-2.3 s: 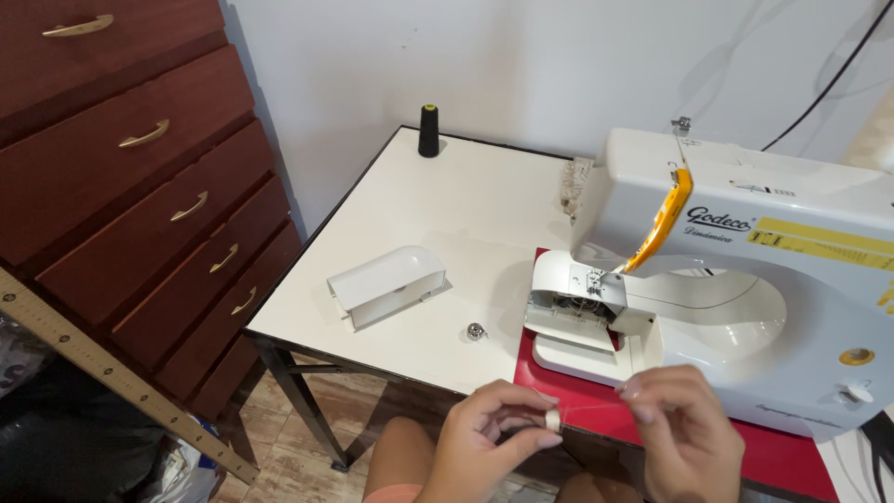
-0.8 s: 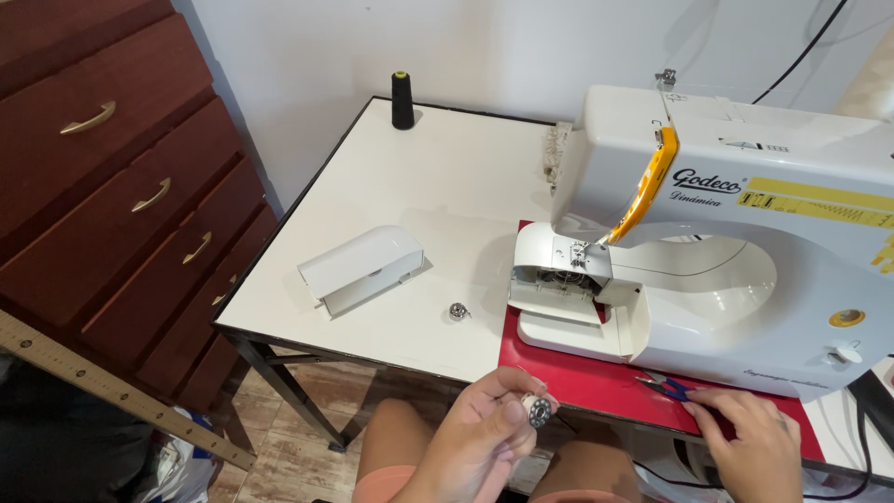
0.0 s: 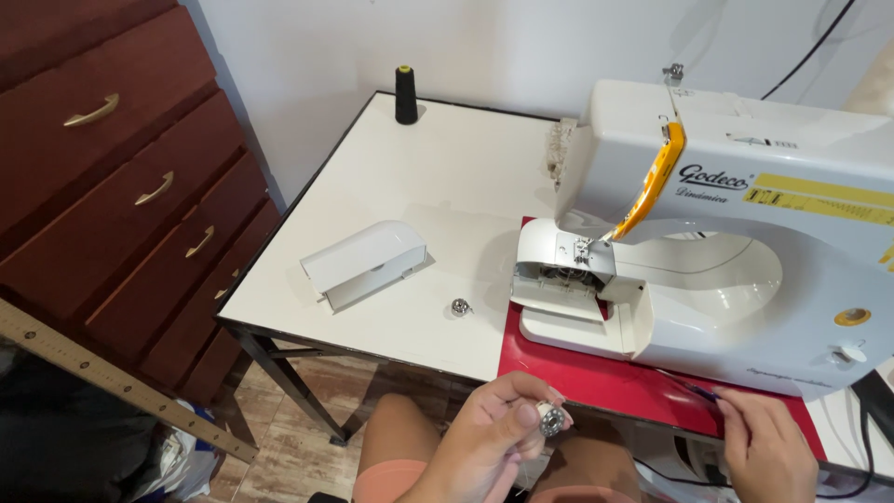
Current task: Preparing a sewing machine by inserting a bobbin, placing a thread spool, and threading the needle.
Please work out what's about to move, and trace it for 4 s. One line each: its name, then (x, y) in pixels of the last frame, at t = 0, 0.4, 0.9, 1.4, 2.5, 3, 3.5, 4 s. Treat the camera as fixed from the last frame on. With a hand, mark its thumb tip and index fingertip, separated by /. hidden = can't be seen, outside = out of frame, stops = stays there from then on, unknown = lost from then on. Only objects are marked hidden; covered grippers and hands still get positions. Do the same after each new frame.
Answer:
metal bobbin with white thread: (550, 418) (569, 440) (585, 458) (584, 453) (555, 426) (587, 408) (619, 389) (652, 371)
blue-handled thread snips: (698, 391) (702, 438) (647, 473) (642, 469) (678, 402) (659, 398) stops
left hand: (528, 408)/(552, 403) (548, 428)/(570, 420) (573, 449)/(589, 437) (577, 449)/(590, 437) (547, 419)/(551, 410) unknown
right hand: (729, 399)/(722, 386) (725, 434)/(688, 416) (635, 486)/(633, 461) (632, 481)/(625, 456) (657, 408)/(679, 384) unknown

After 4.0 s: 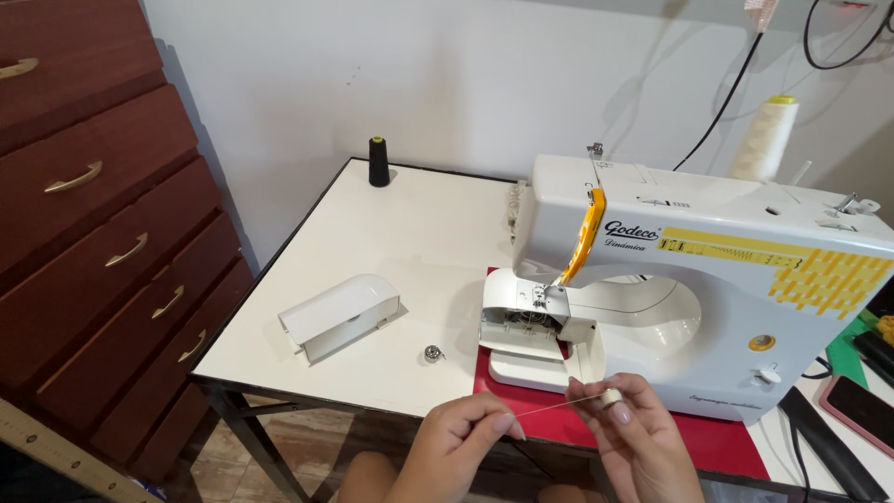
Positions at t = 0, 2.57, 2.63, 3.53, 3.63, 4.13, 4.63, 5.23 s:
metal bobbin with white thread: (609, 398) (669, 432) (677, 437) (569, 432) (559, 428) (568, 429) (572, 451) (569, 449)
silver bobbin case: (432, 354) (432, 354) (432, 354) (529, 397) (541, 405) (561, 413) (569, 440) (568, 440)
right hand: (617, 408)/(609, 386) (672, 440)/(681, 405) (678, 446)/(689, 413) (560, 439)/(570, 425) (554, 436)/(563, 425) (565, 436)/(584, 416) (566, 457)/(604, 409) (621, 479)/(600, 447)

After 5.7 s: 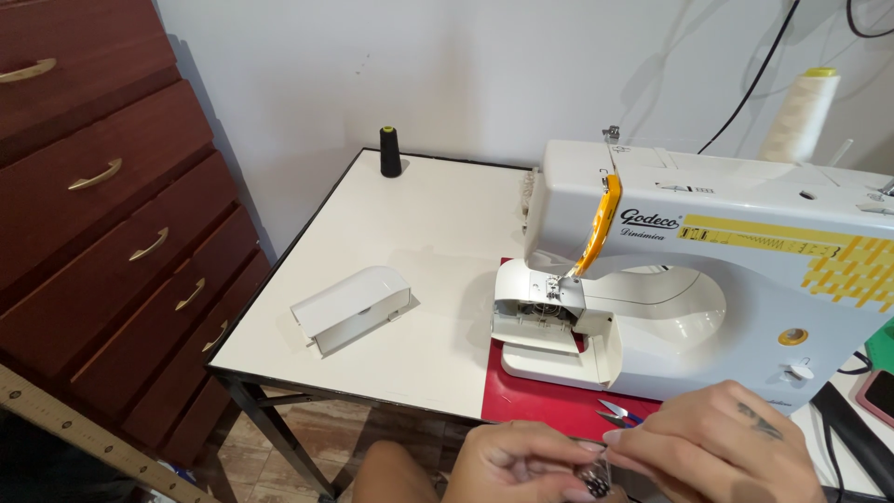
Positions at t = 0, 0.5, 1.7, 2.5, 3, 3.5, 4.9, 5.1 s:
silver bobbin case: (594, 478) (605, 486) (610, 498) (591, 451) (602, 412) (610, 381) (569, 341) (571, 361)
left hand: (587, 493)/(592, 452) (588, 492)/(596, 480) outside/(602, 501) (577, 450)/(586, 433) (600, 438)/(615, 419) (593, 386)/(605, 362) (565, 355)/(558, 362) (570, 374)/(559, 384)
right hand: (613, 448)/(614, 441) (605, 464)/(597, 444) (622, 467)/(601, 450) outside/(653, 411) (616, 418)/(604, 382) (605, 389)/(644, 341) (577, 354)/(572, 314) (596, 380)/(591, 338)

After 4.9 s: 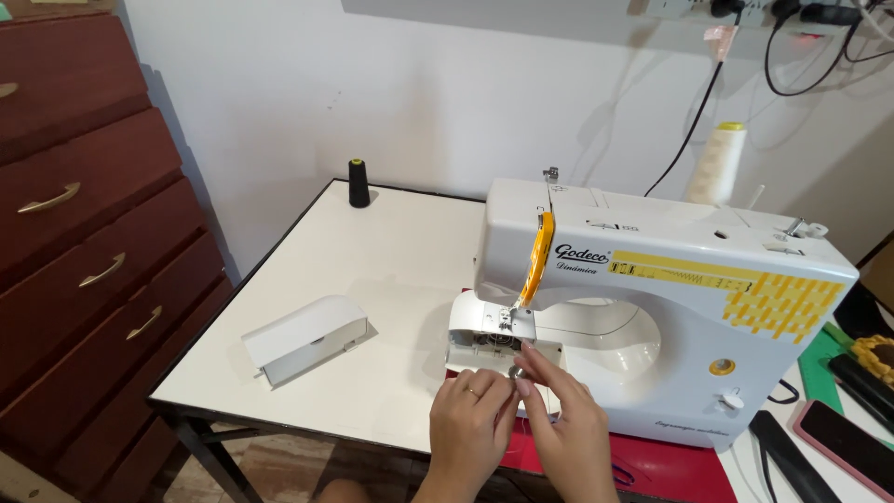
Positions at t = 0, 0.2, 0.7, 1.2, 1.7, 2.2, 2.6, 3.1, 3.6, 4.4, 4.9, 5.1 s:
silver bobbin case: (517, 373) (520, 393) (501, 373) (468, 383) (499, 356) (501, 349) (505, 348) hidden hidden (500, 350) stops
left hand: (514, 386)/(508, 394) (519, 406)/(509, 416) (498, 385)/(494, 394) (467, 395)/(460, 405) (498, 365)/(491, 377) (504, 355)/(495, 366) (505, 356)/(498, 365) (503, 353)/(496, 364) (502, 346)/(495, 359) (494, 348)/(491, 350) (512, 353)/(539, 341) (518, 339)/(521, 352)
right hand: (525, 386)/(521, 346) (546, 412)/(542, 370) (624, 448)/(616, 436) (514, 343)/(497, 331) (563, 379)/(562, 373) (597, 440)/(587, 430) (597, 444)/(588, 435) (603, 441)/(592, 434) (606, 442)/(593, 438) (610, 442)/(597, 437) stops

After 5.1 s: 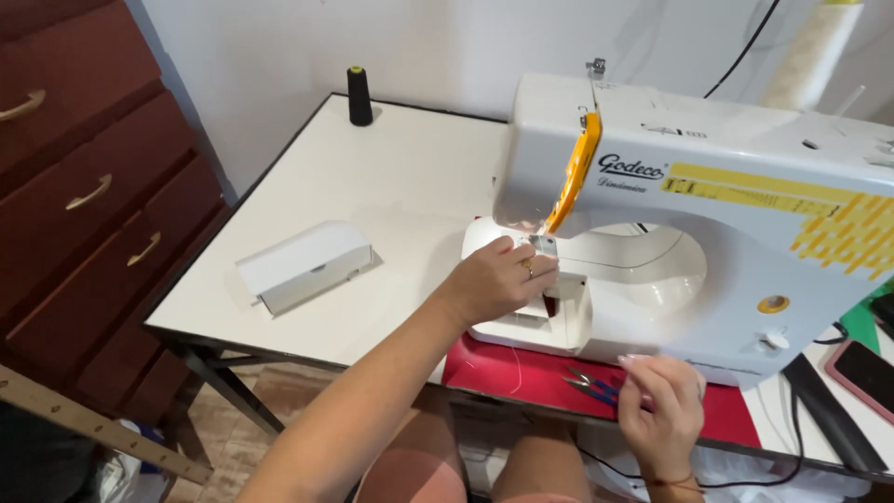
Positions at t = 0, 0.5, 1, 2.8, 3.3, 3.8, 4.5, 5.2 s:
white upper thread strand: hidden (519, 288) (517, 292) hidden hidden (506, 249) (480, 231) (526, 246)
left hand: (540, 260)/(543, 274) (512, 334)/(526, 337) (527, 364)/(532, 359) unknown
right hand: (637, 368)/(625, 359) (622, 365)/(619, 354) (540, 394)/(555, 376) unknown

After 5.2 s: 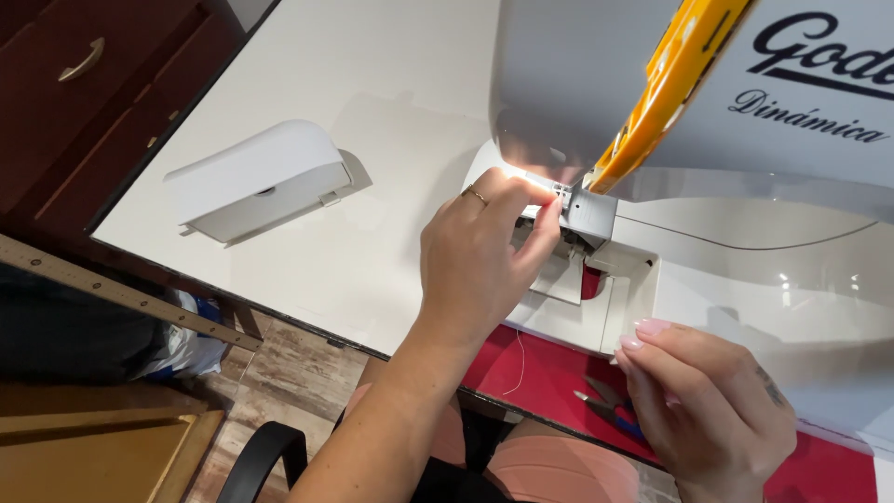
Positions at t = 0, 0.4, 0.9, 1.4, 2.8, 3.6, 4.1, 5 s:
left hand: (543, 202)/(540, 202) (547, 205)/(547, 200) (542, 204)/(549, 207) (549, 203)/(552, 205) (548, 201)/(542, 216) stops

